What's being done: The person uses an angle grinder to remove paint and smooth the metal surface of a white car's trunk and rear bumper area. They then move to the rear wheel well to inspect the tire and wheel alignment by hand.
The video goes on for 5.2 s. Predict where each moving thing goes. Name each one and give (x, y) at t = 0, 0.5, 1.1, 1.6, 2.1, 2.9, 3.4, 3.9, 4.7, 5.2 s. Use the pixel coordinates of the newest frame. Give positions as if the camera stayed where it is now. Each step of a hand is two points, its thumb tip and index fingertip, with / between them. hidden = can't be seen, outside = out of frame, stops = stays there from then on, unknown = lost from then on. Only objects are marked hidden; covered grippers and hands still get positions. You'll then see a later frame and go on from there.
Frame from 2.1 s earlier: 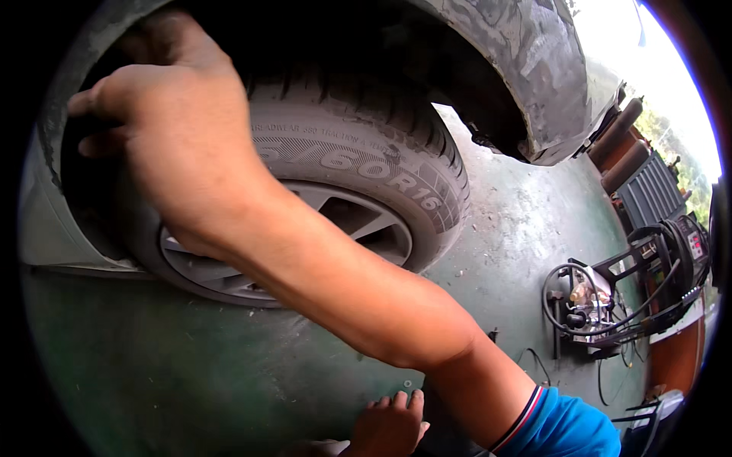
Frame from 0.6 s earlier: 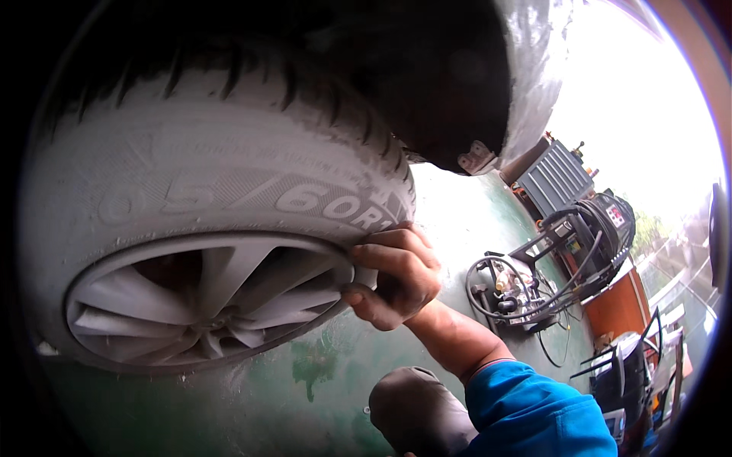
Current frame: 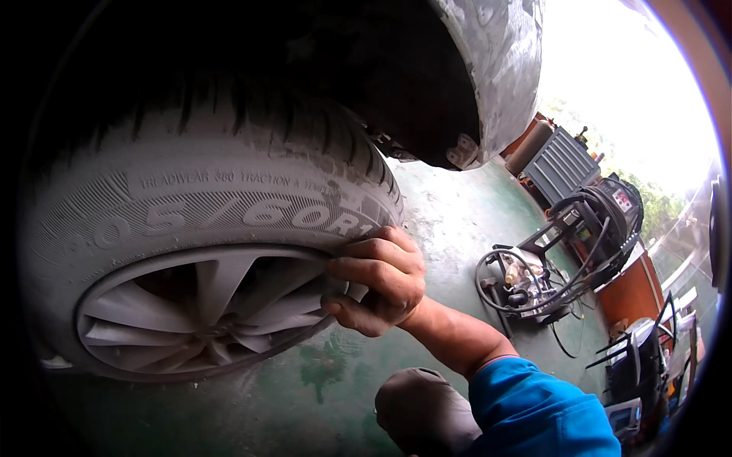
left hand: outside/(413, 455) outside outside outside outside outside unknown
right hand: (329, 298)/(334, 261) (345, 303)/(350, 265) (373, 299)/(371, 282) (353, 300)/(351, 273) (344, 304)/(342, 269) (275, 434)/(260, 429) outside outside outside outside

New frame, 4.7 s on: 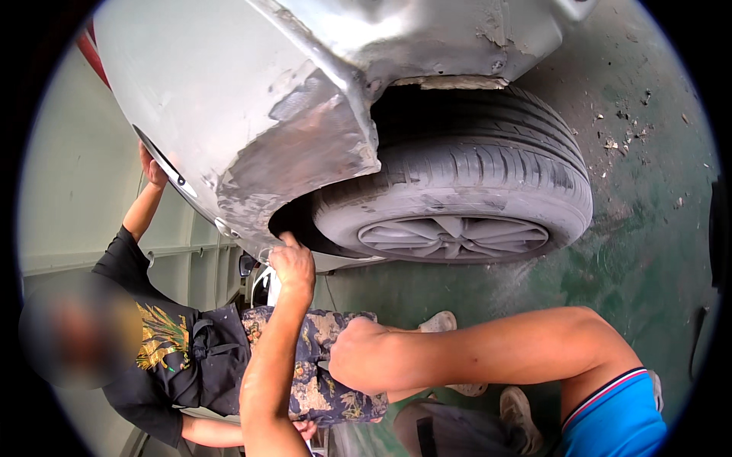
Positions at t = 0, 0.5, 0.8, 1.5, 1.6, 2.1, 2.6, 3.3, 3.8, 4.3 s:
left hand: (299, 255)/(292, 251) (314, 273)/(303, 258) (417, 298)/(405, 281) (492, 335)/(488, 319) (493, 336)/(489, 321) (491, 332)/(487, 318) (476, 330)/(477, 316) unknown
right hand: (370, 373)/(368, 370) (372, 385)/(367, 378) (381, 379)/(378, 374) (420, 282)/(417, 271) (420, 277)/(420, 266) (411, 272)/(410, 258) (410, 265)/(406, 260) (392, 274)/(377, 253) (392, 276)/(374, 259) (401, 282)/(386, 262)

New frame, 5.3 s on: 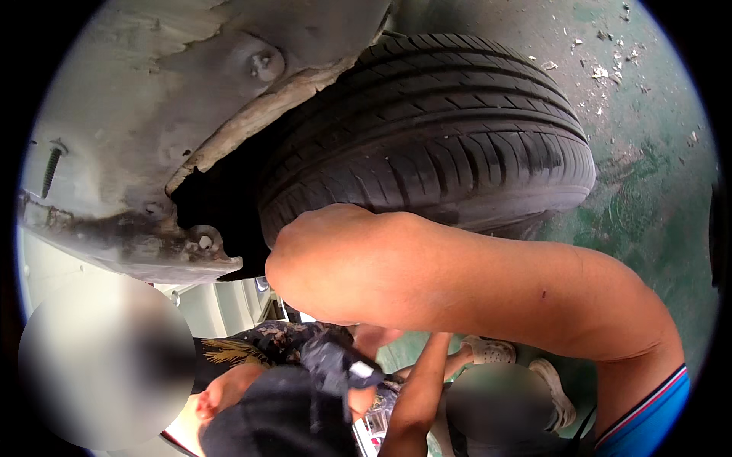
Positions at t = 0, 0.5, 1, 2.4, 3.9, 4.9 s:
right hand: (361, 305)/(356, 295) (342, 305)/(352, 284) (360, 277)/(355, 275) (341, 263)/(343, 260) (346, 256)/(342, 249) (364, 230)/(363, 227)

